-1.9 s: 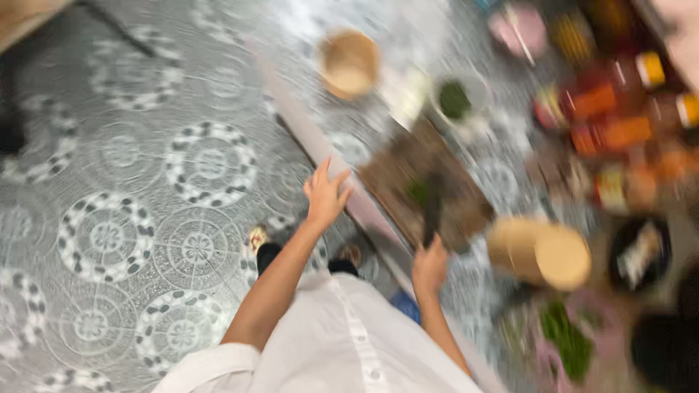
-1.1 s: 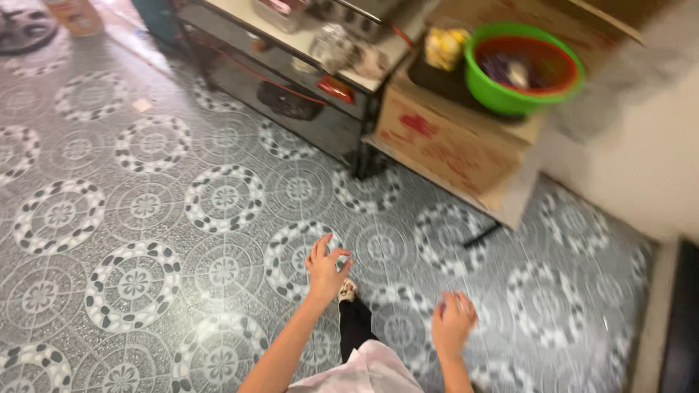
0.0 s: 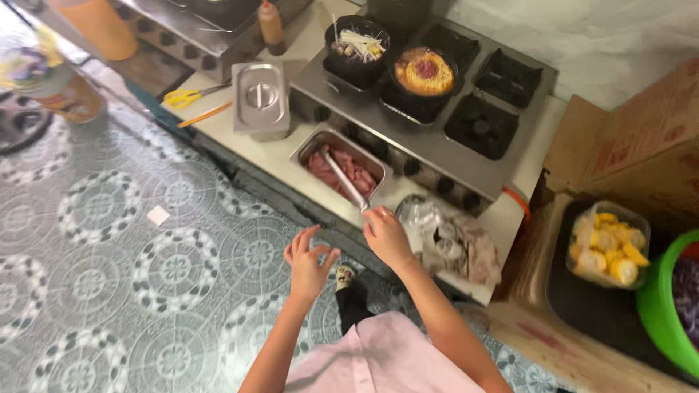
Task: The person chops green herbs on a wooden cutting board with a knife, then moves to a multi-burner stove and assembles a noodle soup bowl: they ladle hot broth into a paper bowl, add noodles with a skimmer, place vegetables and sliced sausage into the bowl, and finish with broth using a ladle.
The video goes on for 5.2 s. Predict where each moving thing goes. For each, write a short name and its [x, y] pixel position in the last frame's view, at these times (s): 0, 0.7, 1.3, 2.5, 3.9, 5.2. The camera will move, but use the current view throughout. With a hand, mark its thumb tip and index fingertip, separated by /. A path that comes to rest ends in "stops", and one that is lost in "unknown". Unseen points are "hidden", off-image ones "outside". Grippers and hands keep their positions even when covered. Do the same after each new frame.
metal tongs: [345, 179] [346, 176] [411, 74] [436, 96] [449, 100] [457, 75]
clump of instant noodles: [428, 73] [428, 73] [428, 73] [430, 92] [433, 85] [432, 82]
left hand: [337, 256]/[330, 254] [328, 160]/[336, 148] [330, 152]/[339, 142] [337, 155]/[346, 146] [345, 161]/[354, 152] [337, 165]/[349, 157]
right hand: [368, 229]/[368, 219] [360, 231]/[368, 226] [420, 158]/[436, 130] [442, 142]/[448, 146] [454, 132]/[455, 144] [469, 128]/[475, 134]

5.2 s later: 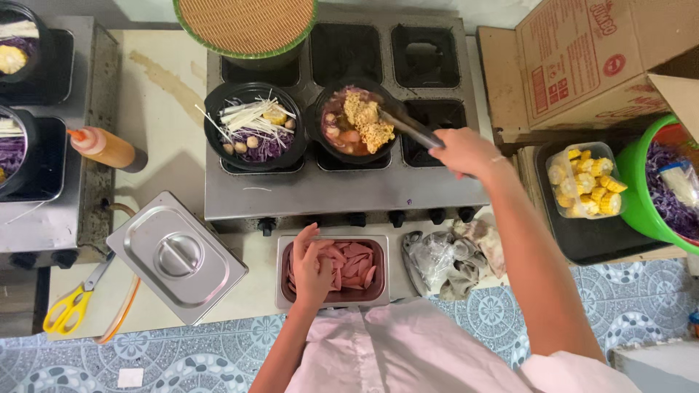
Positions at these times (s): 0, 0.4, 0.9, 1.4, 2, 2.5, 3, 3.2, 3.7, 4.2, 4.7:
metal tongs: [415, 130] [393, 129] [397, 138] [400, 158] [396, 148] [380, 132] [393, 137] [396, 119] [398, 138] [391, 124] [407, 131]
right hand: [434, 151]/[438, 148] [416, 157]/[410, 136] [408, 159]/[410, 155] [422, 178]/[420, 162] [412, 168]/[410, 160] [400, 154]/[398, 138] [417, 161]/[416, 148] [416, 142]/[415, 128] [422, 165]/[421, 147] [404, 143]/[402, 128] [433, 158]/[428, 138]

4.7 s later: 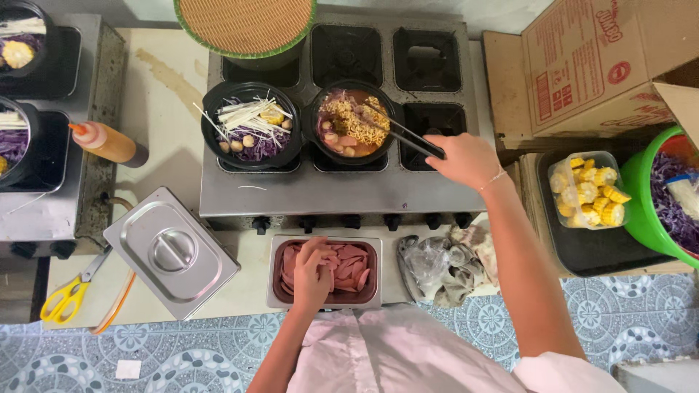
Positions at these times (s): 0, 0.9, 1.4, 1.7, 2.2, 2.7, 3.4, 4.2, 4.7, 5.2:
metal tongs: [405, 134] [394, 135] [388, 129] [381, 136] [393, 125] [394, 116] [396, 140] [416, 139] [423, 131] [406, 141]
left hand: [322, 266]/[332, 254] [331, 252]/[334, 247] [355, 223]/[342, 235] [357, 225]/[342, 234] [353, 226]/[347, 223] [341, 250]/[341, 240] stops
right hand: [431, 163]/[426, 142] [412, 158]/[409, 153] [406, 153]/[412, 160] [399, 159]/[399, 148] [408, 147]/[410, 148] [417, 139]/[416, 125] [426, 164]/[424, 153] [430, 157]/[419, 158] [442, 152]/[445, 151] [420, 158]/[424, 158]

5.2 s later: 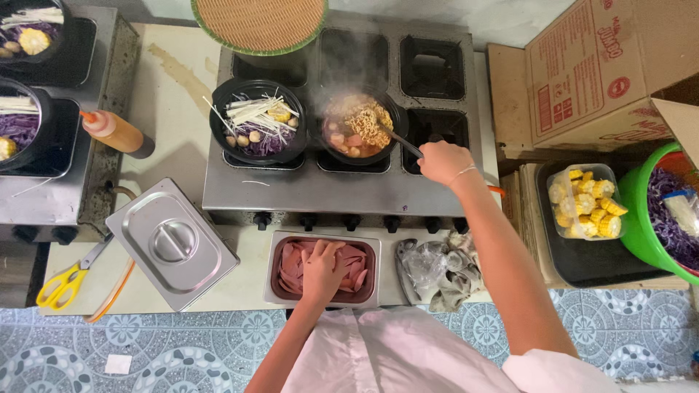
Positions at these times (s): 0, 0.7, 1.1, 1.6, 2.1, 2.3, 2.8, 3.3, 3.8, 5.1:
metal tongs: [408, 145] [391, 134] [396, 125] [405, 134] [403, 136] [420, 141] [431, 144] [419, 154] [417, 153] [339, 264]
left hand: [339, 255]/[343, 244] [338, 258]/[342, 247] [337, 257]/[341, 248] [336, 255]/[339, 246] [335, 257]/[338, 247] [332, 256]/[337, 246] [336, 258]/[341, 248] [335, 258]/[340, 250] [334, 260]/[336, 251] [202, 313]/[189, 299]
right hand: [422, 163]/[426, 163] [411, 155]/[416, 151] [420, 147]/[425, 142] [431, 151]/[431, 153] [419, 154]/[425, 156] [436, 146]/[439, 148] [458, 143]/[443, 155] [433, 165]/[432, 152] [434, 175]/[437, 161] [347, 268]/[348, 260]

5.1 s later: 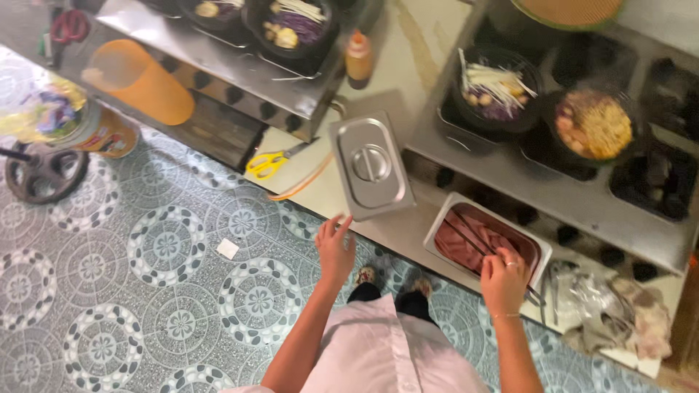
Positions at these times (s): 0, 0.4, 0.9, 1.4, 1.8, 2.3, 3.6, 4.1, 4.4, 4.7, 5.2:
left hand: [352, 238]/[350, 220] [389, 243]/[387, 236] [560, 387]/[565, 383] outside outside outside outside outside outside outside outside
right hand: [484, 262]/[489, 255] [459, 267]/[463, 265] outside outside outside outside outside outside outside outside [439, 392]/[427, 364]

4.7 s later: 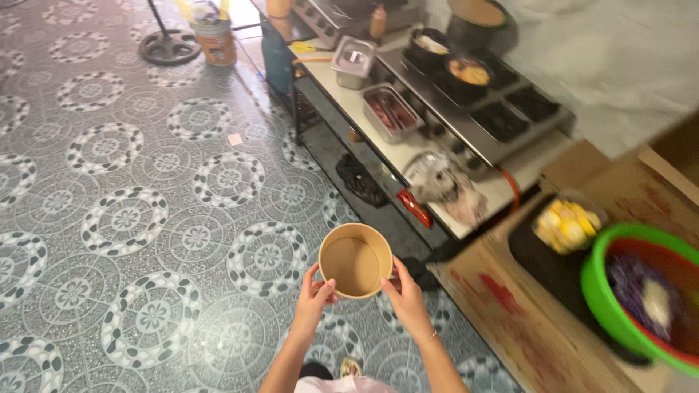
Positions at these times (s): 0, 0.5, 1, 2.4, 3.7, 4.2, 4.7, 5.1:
brown paper bowl: [355, 261] [286, 126] [240, 48] outside outside outside [278, 35] [328, 69]
wire skimmer with metal handle: hidden hidden hidden [265, 2] outside [238, 7] [277, 73] [324, 109]
left hand: [331, 281]/[321, 264] [275, 164]/[269, 161] [233, 83]/[228, 86] outside [170, 12]/[176, 23] [201, 6]/[208, 9] [272, 65]/[285, 68] [317, 92]/[328, 95]
right hand: [382, 280]/[388, 257] [316, 149]/[320, 136] [276, 60]/[276, 61] [251, 20]/[253, 19] outside [217, 24]/[225, 28] [225, 88]/[237, 90] [275, 122]/[284, 125]

